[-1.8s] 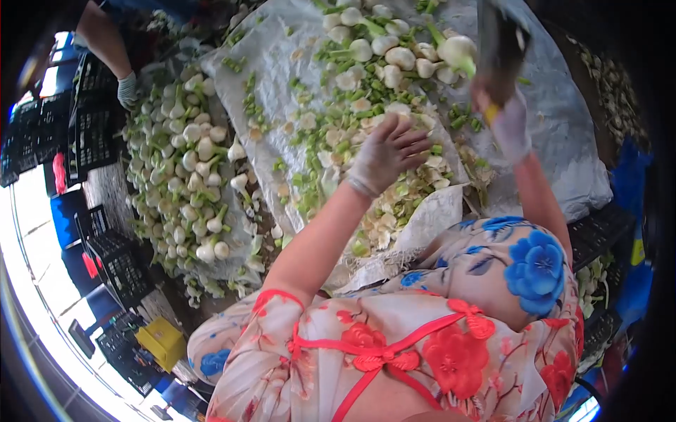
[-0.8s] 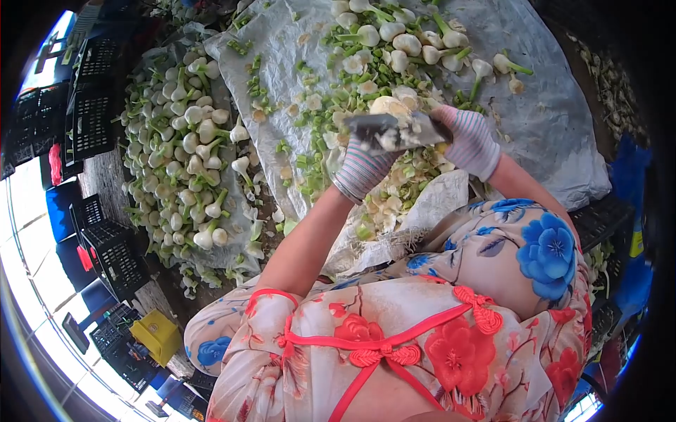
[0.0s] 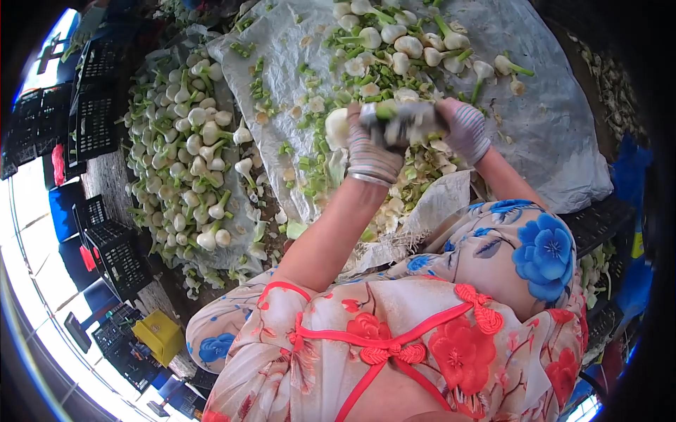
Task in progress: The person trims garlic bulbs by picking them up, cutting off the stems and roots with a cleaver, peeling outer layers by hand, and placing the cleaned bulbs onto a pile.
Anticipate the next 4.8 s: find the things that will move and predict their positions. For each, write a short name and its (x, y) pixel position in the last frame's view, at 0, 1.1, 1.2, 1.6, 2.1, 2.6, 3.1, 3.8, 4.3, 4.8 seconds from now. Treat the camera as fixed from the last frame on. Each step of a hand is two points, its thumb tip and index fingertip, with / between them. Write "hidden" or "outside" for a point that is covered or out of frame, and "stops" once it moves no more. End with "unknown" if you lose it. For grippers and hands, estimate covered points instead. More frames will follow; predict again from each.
cleaver with yellow-banded handle: (401, 122) (444, 105) (399, 134) (403, 141) (390, 152) (528, 83) (515, 66) (396, 148) (456, 112) (399, 136)
garlic bulb with green stem: (483, 71) (395, 108) (397, 106) (397, 117) (340, 97) (199, 121) hidden hidden hidden hidden
garlic bulb with green stem: (504, 65) (504, 65) (504, 65) (504, 65) (504, 65) (504, 65) (453, 72) (399, 115) (383, 108) (363, 113)
left hand: (352, 106)/(382, 108) (406, 130)/(402, 102) (408, 131)/(401, 98) (401, 128)/(403, 116) (352, 82)/(377, 99) (193, 122)/(222, 104) (427, 108)/(438, 117) (403, 137)/(401, 116) (398, 114)/(391, 101) (371, 97)/(396, 100)
right hand: (433, 126)/(432, 108) (455, 121)/(452, 103) (451, 136)/(441, 113) (449, 139)/(441, 122) (433, 148)/(427, 127) (523, 83)/(531, 78) (485, 96)/(490, 89) (445, 146)/(437, 125) (446, 121)/(449, 115) (444, 130)/(438, 112)

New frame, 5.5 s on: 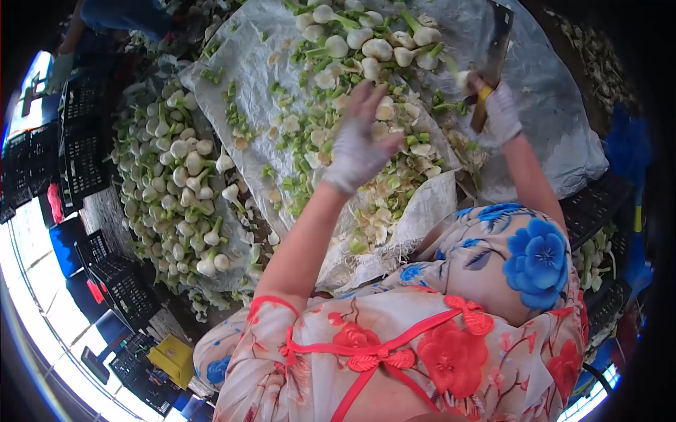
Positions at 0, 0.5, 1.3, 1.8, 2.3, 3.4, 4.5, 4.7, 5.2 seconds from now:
cleaver with yellow-banded handle: (494, 51) (360, 156) (429, 101) (362, 154) (461, 20) (376, 154) (424, 107) (360, 171) (447, 71)
small garlic bulb with thin stem: (465, 80) (361, 125) (347, 133) (323, 132) hidden hidden hidden hidden hidden
garlic bulb with green stem: (427, 60) (427, 60) (427, 60) (427, 60) (427, 60) (372, 125) (342, 124) (305, 124) (183, 148)
left hand: (400, 135)/(383, 89) (380, 157)/(378, 128) (376, 147)/(375, 128) (324, 109)/(356, 114) (169, 158)/(179, 145) (379, 155)/(385, 143) (360, 138)/(353, 130) (295, 114)/(333, 119) (164, 168)/(192, 146)
right hand: (471, 77)/(470, 75) (421, 155)/(409, 131) (440, 120)/(448, 107) (409, 151)/(401, 131) (454, 51)/(458, 47) (423, 153)/(412, 138) (437, 128)/(443, 120) (401, 155)/(394, 140) (438, 75)/(450, 68)

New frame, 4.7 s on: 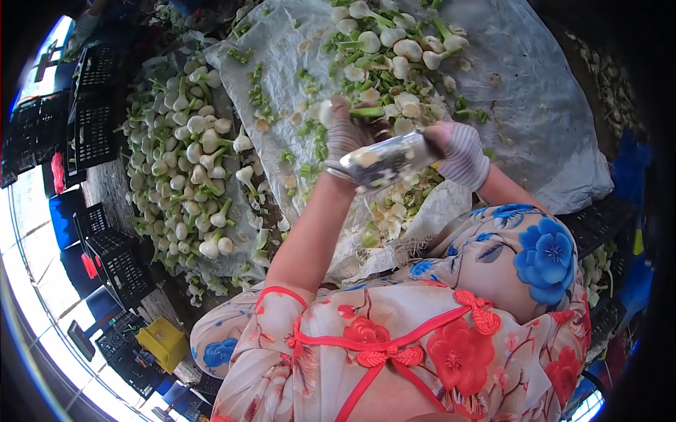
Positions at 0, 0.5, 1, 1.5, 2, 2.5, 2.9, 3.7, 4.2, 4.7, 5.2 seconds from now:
cleaver with yellow-banded handle: (389, 160) (475, 79) (464, 41) (434, 62) (441, 78) (403, 138) (397, 175) (459, 17) (404, 167) (393, 141) (450, 114)
garlic bulb with green stem: (332, 112) (211, 115) hidden hidden hidden hidden hidden hidden hidden hidden hidden
garlic bulb with green stem: (432, 60) (432, 60) (430, 63) (425, 69) (387, 118) (387, 122) (344, 106) hidden hidden hidden hidden
large garlic bulb with green stem: (454, 43) (454, 43) (454, 43) (454, 43) (454, 43) (454, 43) (454, 43) (454, 43) (439, 98) (396, 105) (396, 116)
left hand: (332, 97)/(368, 107) (193, 129)/(229, 109) (402, 115)/(416, 123) (404, 118)/(402, 106) (404, 140)/(412, 112) (408, 135)/(404, 117) (353, 99)/(349, 97) (261, 115)/(275, 114) (420, 125)/(426, 119) (391, 126)/(395, 109) (413, 132)/(406, 103)
right hand: (429, 150)/(425, 133) (467, 81)/(478, 76) (458, 76)/(466, 67) (435, 78)/(439, 67) (431, 118)/(428, 98) (442, 146)/(435, 129) (438, 157)/(430, 144) (459, 49)/(459, 44) (431, 162)/(425, 158) (451, 139)/(442, 121) (464, 128)/(467, 118)

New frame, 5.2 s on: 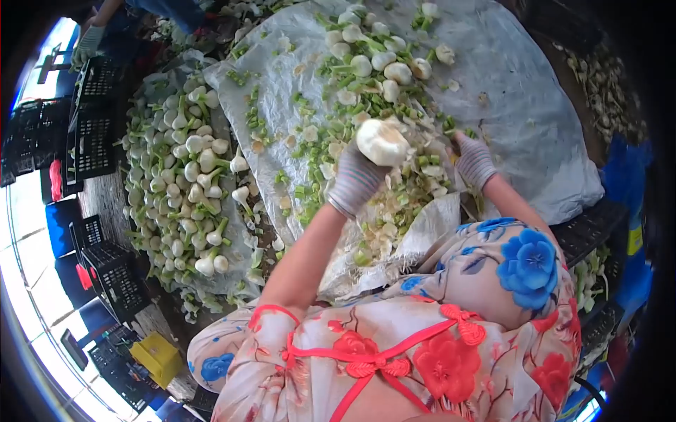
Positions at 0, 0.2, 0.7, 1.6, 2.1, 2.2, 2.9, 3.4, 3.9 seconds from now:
cleaver with yellow-banded handle: (438, 135) (397, 146) (408, 135) (382, 171) (416, 148) (393, 195) (423, 75) (404, 58) (421, 130)
large garlic bulb with green stem: (381, 142) (378, 129) (387, 159) (378, 147) (348, 131) (326, 127) (177, 175) hidden hidden
large garlic bulb with green stem: (398, 73) (398, 73) (398, 73) (398, 73) (398, 73) (398, 73) (398, 73) (398, 73) (371, 138)
left hand: (400, 154)/(394, 127) (393, 155)/(388, 132) (403, 171)/(402, 148) (391, 185)/(390, 166) (375, 136)/(374, 138) (343, 117)/(358, 140) (197, 160)/(228, 145) (321, 149)/(318, 138) (386, 160)/(376, 127)
right hand: (452, 148)/(454, 137) (432, 157)/(430, 140) (429, 155)/(428, 145) (432, 172)/(421, 154) (432, 162)/(433, 153) (421, 181)/(419, 167) (438, 94)/(444, 85) (402, 71)/(408, 60) (420, 134)/(423, 116)

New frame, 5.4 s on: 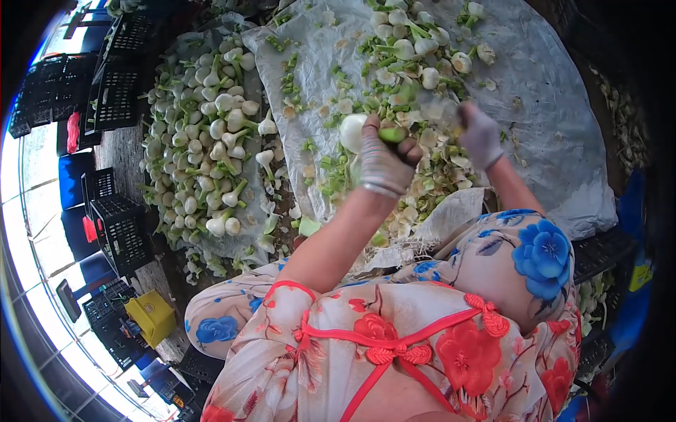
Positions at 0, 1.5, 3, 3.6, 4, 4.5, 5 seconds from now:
cleaver with yellow-banded handle: (446, 114) (419, 146) (453, 47) (472, 108) (421, 142) (455, 114) (419, 139)
garlic bulb with green stem: (430, 77) (414, 128) hidden hidden hidden hidden hidden
garlic bulb with green stem: (461, 62) (461, 62) (462, 58) (431, 100) (428, 114) (406, 104) (411, 118)
left hand: (373, 116)/(388, 130) (419, 142)/(424, 129) (276, 102)/(288, 95) (445, 126)/(436, 93) (426, 112)/(438, 113) (428, 121)/(418, 103) (417, 146)/(425, 132)
right hand: (457, 121)/(461, 108) (467, 148)/(459, 132) (465, 63)/(470, 54) (470, 117)/(471, 106) (473, 147)/(466, 130) (471, 136)/(475, 128) (462, 145)/(455, 128)

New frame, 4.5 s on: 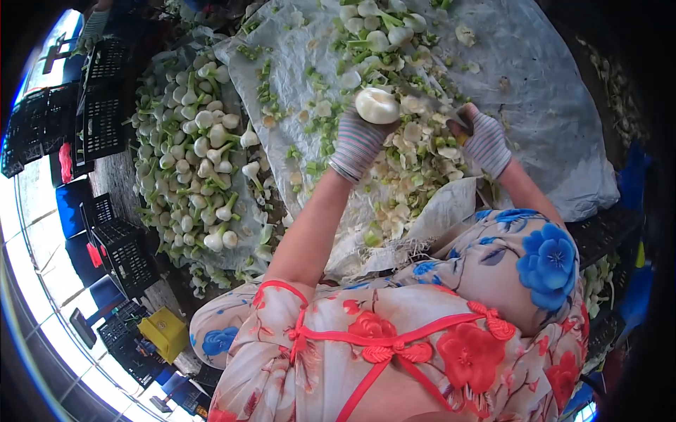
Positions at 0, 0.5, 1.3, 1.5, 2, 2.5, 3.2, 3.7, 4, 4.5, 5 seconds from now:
cleaver with yellow-banded handle: (435, 105) (397, 139) (383, 147) (471, 84) (446, 12) (645, 212) (457, 149) (390, 167) (449, 117) (383, 157) (413, 40)
garlic bulb with green stem: (377, 105) (384, 119) (353, 121) (274, 105) hidden hidden hidden hidden hidden hidden hidden
rough brownish garlic bulb: (465, 36) (465, 36) (465, 36) (465, 36) (461, 35) (629, 209) hidden hidden hidden hidden hidden
garlic bulb with green stem: (377, 41) (377, 41) (377, 41) (377, 41) (377, 41) (386, 61) (404, 110) (390, 136) (388, 139) (358, 127) (155, 157)
left hand: (405, 119)/(392, 101) (396, 147)/(403, 132) (361, 102)/(387, 108) (253, 108)/(286, 112) (336, 108)/(343, 105) (371, 58)/(370, 38) (410, 133)/(416, 101) (385, 147)/(397, 130) (407, 158)/(402, 128) (362, 110)/(393, 111) (199, 153)/(207, 130)
right hand: (455, 127)/(459, 118) (445, 140)/(435, 124) (429, 135)/(428, 118) (475, 92)/(482, 86) (460, 39)/(467, 30) (626, 218)/(637, 211) (494, 176)/(502, 156) (444, 169)/(432, 148) (456, 144)/(459, 131) (431, 148)/(425, 135) (449, 57)/(450, 45)

